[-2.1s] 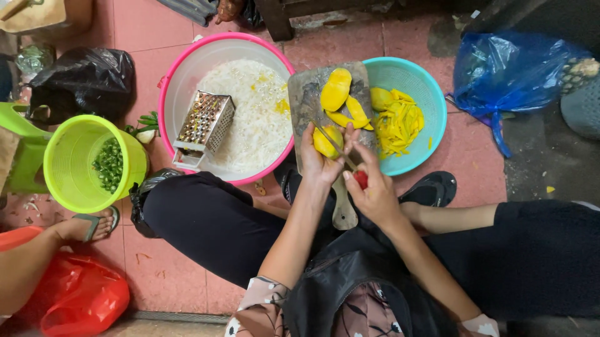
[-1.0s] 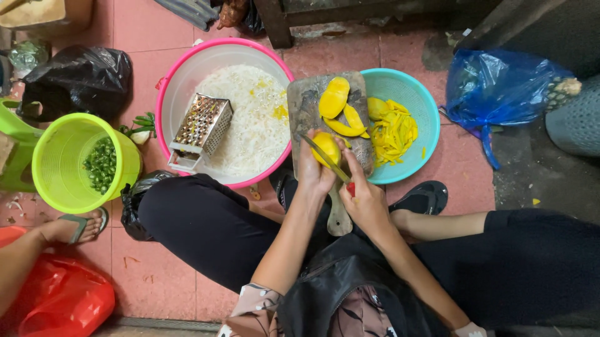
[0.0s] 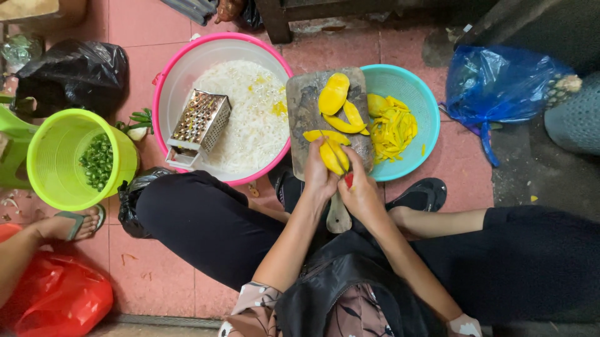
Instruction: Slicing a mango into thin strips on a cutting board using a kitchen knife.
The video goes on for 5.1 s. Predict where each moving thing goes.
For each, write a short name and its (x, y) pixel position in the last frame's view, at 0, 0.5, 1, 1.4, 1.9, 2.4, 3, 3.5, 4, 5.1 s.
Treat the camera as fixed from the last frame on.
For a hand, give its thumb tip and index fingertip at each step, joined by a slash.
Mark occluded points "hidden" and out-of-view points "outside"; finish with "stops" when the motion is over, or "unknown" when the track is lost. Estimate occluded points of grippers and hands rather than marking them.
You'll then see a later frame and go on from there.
red-handled kitchen knife: (348, 176) (348, 164) (340, 156) (351, 177) (350, 176) (348, 171) (346, 165) (344, 162) (352, 176) (358, 178)
peeled mango with pit: (334, 157) (343, 160) (335, 155) (342, 161) (341, 164) (340, 162) (339, 161) (338, 161) (340, 163) (328, 170)
left hand: (320, 138)/(327, 139) (325, 151)/(340, 160) (338, 162)/(326, 153) (341, 165)/(334, 158) (346, 178)/(330, 157) (349, 175)/(329, 155) (348, 174)/(329, 155) (346, 173)/(328, 154) (347, 175)/(331, 155) (320, 165)/(309, 158)
right hand: (342, 178)/(343, 141) (352, 180)/(350, 154) (335, 170)/(340, 147) (354, 196)/(356, 162) (355, 195)/(356, 164) (357, 190)/(353, 160) (354, 183)/(351, 156) (348, 177)/(347, 153) (362, 198)/(364, 181) (371, 195)/(375, 185)

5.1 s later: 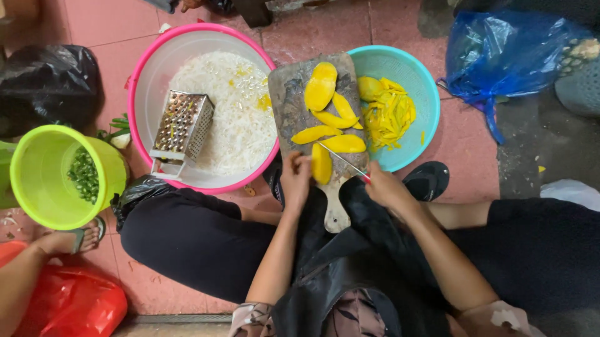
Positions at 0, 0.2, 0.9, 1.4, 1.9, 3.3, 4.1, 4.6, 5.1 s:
red-handled kitchen knife: (354, 168) (361, 163) (358, 149) (366, 126) (367, 108) (328, 169) (326, 172) (323, 168) (320, 163)
peeled mango with pit: (322, 164) (322, 162) (322, 162) (336, 149) (307, 161) (321, 127) (313, 140) (314, 151) (318, 160)
broad mango slice: (344, 143) (344, 143) (338, 151) (341, 133) (341, 132) (333, 107) stops
left hand: (313, 160)/(302, 153) (333, 166)/(311, 153) (332, 170)/(313, 155) (318, 136)/(324, 136) (319, 145)/(313, 138) (306, 108)/(320, 98) (298, 122)/(310, 113) (299, 132)/(312, 124) (306, 146)/(318, 146)
right hand: (369, 185)/(373, 174) (363, 179)/(371, 166) (346, 159)/(354, 142) (348, 139)/(358, 137) (354, 131)/(363, 124) (334, 176)/(341, 137) (342, 176)/(337, 137) (341, 178)/(336, 137) (337, 179)/(334, 143)

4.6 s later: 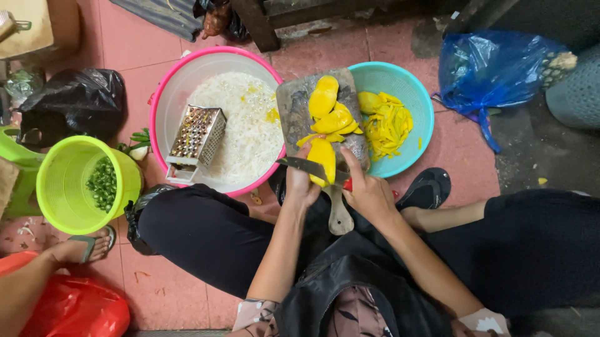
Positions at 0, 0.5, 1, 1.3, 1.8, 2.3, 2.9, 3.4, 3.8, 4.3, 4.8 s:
red-handled kitchen knife: (330, 175) (327, 173) (338, 181) (352, 184) (354, 182) (351, 178) (349, 176) (348, 189) (340, 180) (347, 177) (344, 194)
peeled mango with pit: (322, 162) (324, 173) (329, 173) (334, 163) (340, 154) (341, 159) (331, 158) (315, 158) (318, 160) stops
left hand: (307, 144)/(320, 137) (314, 159)/(325, 160) (318, 168)/(326, 172) (334, 166)/(328, 163) (341, 165)/(330, 147) (344, 170)/(330, 150) (335, 168)/(324, 153) (318, 162)/(310, 156) (319, 163)/(311, 158) (322, 169)/(314, 152) (323, 169)/(311, 153)
right hand: (346, 185)/(341, 146) (343, 189)/(340, 155) (350, 196)/(348, 172) (356, 199)/(368, 176) (353, 193)/(368, 186) (352, 187)/(365, 182) (352, 188)/(365, 183) (351, 202)/(363, 199) (343, 192)/(352, 188) (348, 190)/(362, 188) (350, 205)/(361, 204)

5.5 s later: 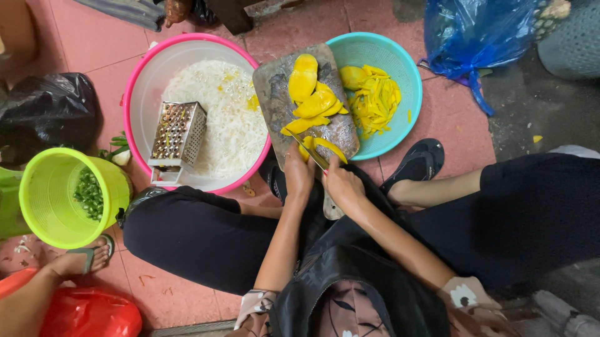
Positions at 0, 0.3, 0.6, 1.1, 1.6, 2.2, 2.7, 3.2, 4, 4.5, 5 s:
red-handled kitchen knife: (320, 163) (322, 159) (329, 163) (359, 159) (381, 145) (339, 147) (305, 149) (353, 129) (339, 80) (337, 59) (381, 106)
peeled mango with pit: (306, 148) (306, 148) (304, 147) (282, 135) (320, 112) outside outside hidden hidden hidden hidden
thin curved mango strip: (332, 148) (332, 148) (332, 148) (332, 148) (332, 148) (332, 148) (332, 148) (332, 148) (332, 148) (318, 156) (339, 154)
left hand: (313, 155)/(299, 141) (313, 156)/(299, 141) (312, 156)/(298, 141) (264, 129)/(276, 128) (303, 103)/(309, 102) (599, 135)/(577, 129) outside (269, 85)/(261, 62) (294, 136)/(266, 111) (309, 145)/(310, 138) (331, 141)/(335, 137)
right hand: (329, 175)/(336, 167) (330, 172)/(337, 164) (336, 176)/(346, 169) (355, 162)/(371, 156) (369, 153)/(382, 143) (288, 127)/(294, 129) (300, 155)/(313, 147) (347, 139)/(367, 123) (330, 88)/(330, 92) (326, 73)/(343, 59) (382, 121)/(396, 99)

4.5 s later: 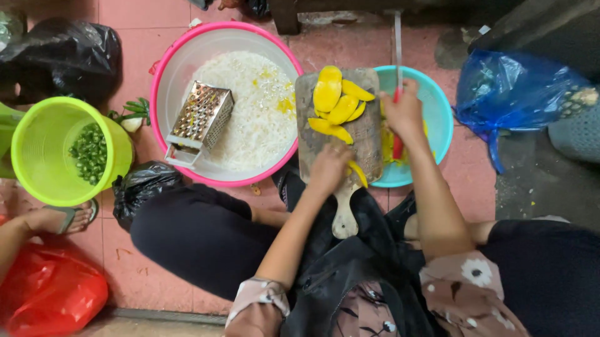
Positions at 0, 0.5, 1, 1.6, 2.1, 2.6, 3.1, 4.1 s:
red-handled kitchen knife: (398, 89) (421, 139) (424, 101) (421, 93) (425, 85) stops
thin curved mango strip: (358, 171) (371, 174) (362, 157) (361, 145) stops
left hand: (345, 159)/(349, 153) (364, 159)/(368, 157) (350, 165)/(351, 160) (378, 39)/(377, 31) outside outside outside outside
right hand: (383, 98)/(400, 89) (418, 152)/(436, 137) (423, 113)/(440, 98) (406, 88)/(439, 57) outside outside outside outside

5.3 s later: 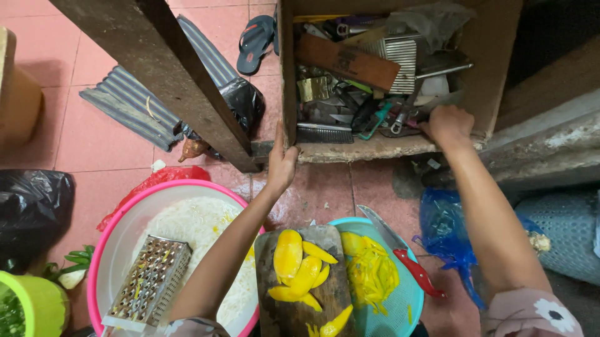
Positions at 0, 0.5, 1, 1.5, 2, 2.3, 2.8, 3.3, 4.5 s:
cardboard box of utensils: (394, 80) (395, 82) (392, 80) (384, 73) (365, 67) (375, 73) (402, 78) (413, 82) (392, 181)
brown sharpening stone: (349, 62) (349, 62) (346, 69) (364, 102) (364, 102) (364, 102) (364, 102) (364, 102) hidden
white-handled kitchen knife: hidden hidden hidden (322, 39) (364, 28) (396, 19) outside (504, 4) hidden
left hand: (298, 148)/(282, 116) (293, 151)/(281, 120) (291, 152)/(278, 123) (295, 152)/(280, 120) (295, 151)/(279, 120) (300, 149)/(283, 117) (304, 148)/(290, 119) (305, 150)/(293, 120) (323, 149)/(314, 138)
right hand: (425, 125)/(442, 124) (424, 51)/(444, 31) (374, 91)/(398, 66) (409, 76)/(402, 44) (314, 30)/(323, 36) (324, 16)/(332, 17) outside (513, 25)/(504, 19) unknown

